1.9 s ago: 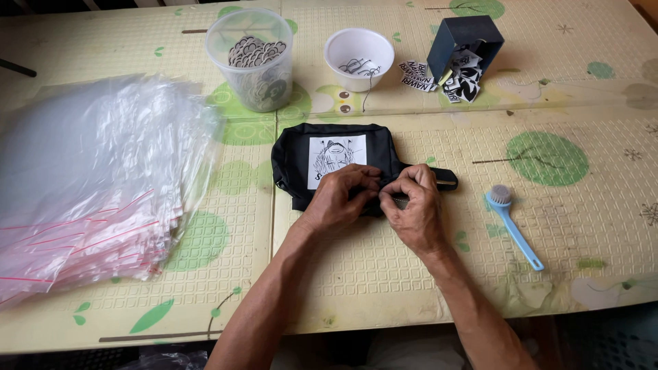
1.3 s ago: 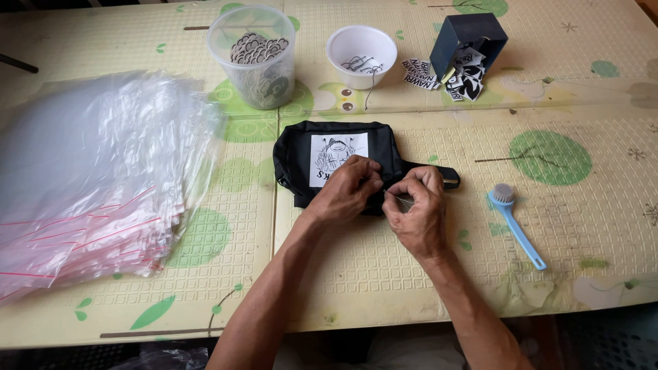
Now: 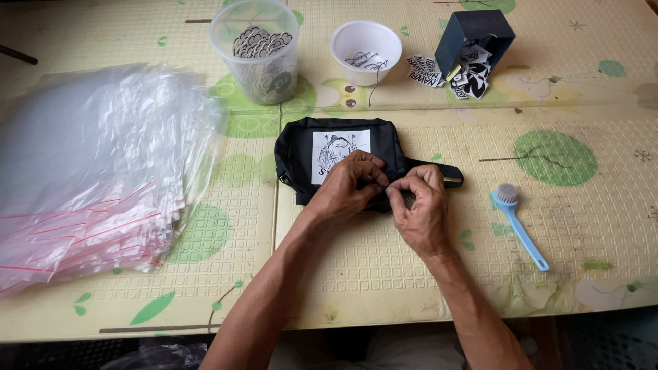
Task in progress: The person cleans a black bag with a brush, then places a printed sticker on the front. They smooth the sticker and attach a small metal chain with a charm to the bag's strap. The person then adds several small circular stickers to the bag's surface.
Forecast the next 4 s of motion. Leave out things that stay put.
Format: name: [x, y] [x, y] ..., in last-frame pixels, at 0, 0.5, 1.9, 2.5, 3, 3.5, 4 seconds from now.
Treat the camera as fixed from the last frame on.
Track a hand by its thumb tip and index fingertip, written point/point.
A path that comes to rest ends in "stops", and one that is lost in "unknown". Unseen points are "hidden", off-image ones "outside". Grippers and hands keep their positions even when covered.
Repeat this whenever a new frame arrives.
left hand: [379, 190]/[384, 184] [381, 197]/[383, 185] [382, 191]/[386, 187] [383, 188]/[383, 185] [379, 183]/[380, 184] [376, 184]/[378, 186] [372, 179]/[370, 182]
right hand: [391, 187]/[395, 191] [401, 185]/[400, 187] [389, 191]/[391, 191] [390, 195]/[394, 195] [389, 192]/[388, 188] [381, 192]/[382, 190] [380, 184]/[380, 184]

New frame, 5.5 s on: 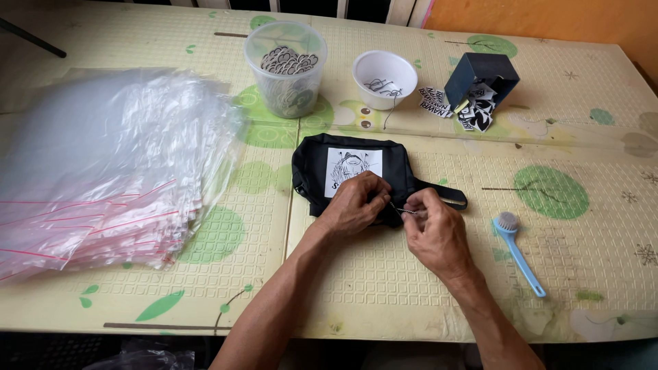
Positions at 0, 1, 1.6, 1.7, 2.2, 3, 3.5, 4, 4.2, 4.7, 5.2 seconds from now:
left hand: [385, 196]/[384, 200] [387, 201]/[386, 204] [387, 201]/[386, 205] [387, 202]/[386, 205] [387, 202]/[387, 205] [388, 196]/[386, 203] [386, 198]/[383, 203] [387, 193]/[385, 199] [388, 201]/[387, 200] [387, 210]/[395, 200] [384, 209]/[394, 204]
right hand: [405, 214]/[409, 205] [394, 208]/[392, 205] [398, 206]/[395, 206] [399, 206]/[396, 207] [391, 212]/[391, 204] [396, 201]/[397, 204] stops

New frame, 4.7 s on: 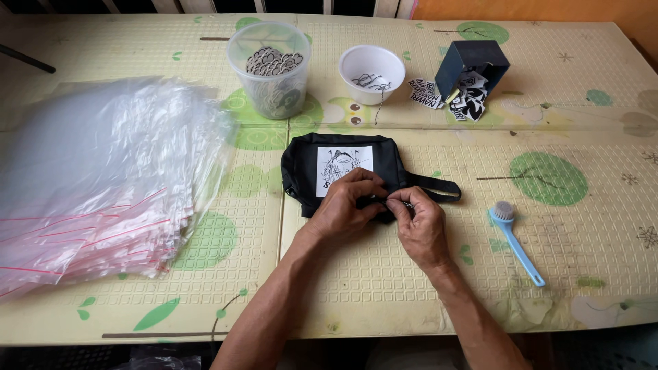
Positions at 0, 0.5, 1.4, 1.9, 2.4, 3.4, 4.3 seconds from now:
left hand: [379, 207]/[387, 197] [377, 206]/[386, 201] [380, 200]/[380, 199] [378, 195]/[379, 197] [387, 194]/[378, 181] [375, 198]/[371, 179] [376, 198]/[373, 183]

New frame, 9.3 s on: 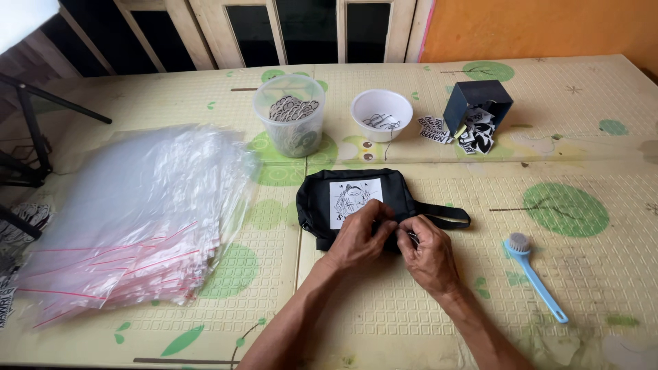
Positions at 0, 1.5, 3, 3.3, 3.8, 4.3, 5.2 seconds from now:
black and white charm tag: hidden [295, 93] [387, 220] [386, 222] [387, 226] [387, 231] [393, 232]
left hand: [390, 224]/[391, 215] [277, 91]/[274, 83] [386, 226]/[388, 221] [386, 226]/[388, 222] [389, 229]/[389, 224] [394, 235]/[394, 228] [392, 225]/[395, 221]

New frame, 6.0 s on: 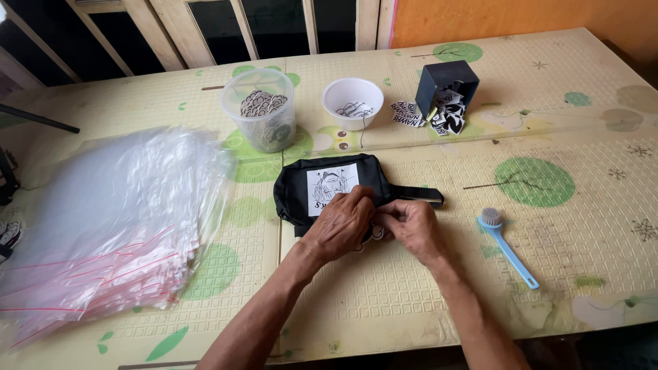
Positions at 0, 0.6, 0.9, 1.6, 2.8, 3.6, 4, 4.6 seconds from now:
black and white charm tag: [372, 232] [367, 232] [365, 233] [368, 210] [371, 214] [376, 216] [382, 226] [380, 226]
left hand: [370, 215]/[366, 216] [363, 210]/[362, 215] [365, 217]/[363, 216] [362, 222]/[373, 204] [370, 218]/[375, 207] stops
right hand: [375, 216]/[371, 212] [371, 219]/[369, 219] [369, 219]/[368, 221] [381, 213]/[377, 215] [391, 219]/[382, 212] [389, 216]/[386, 218] stops

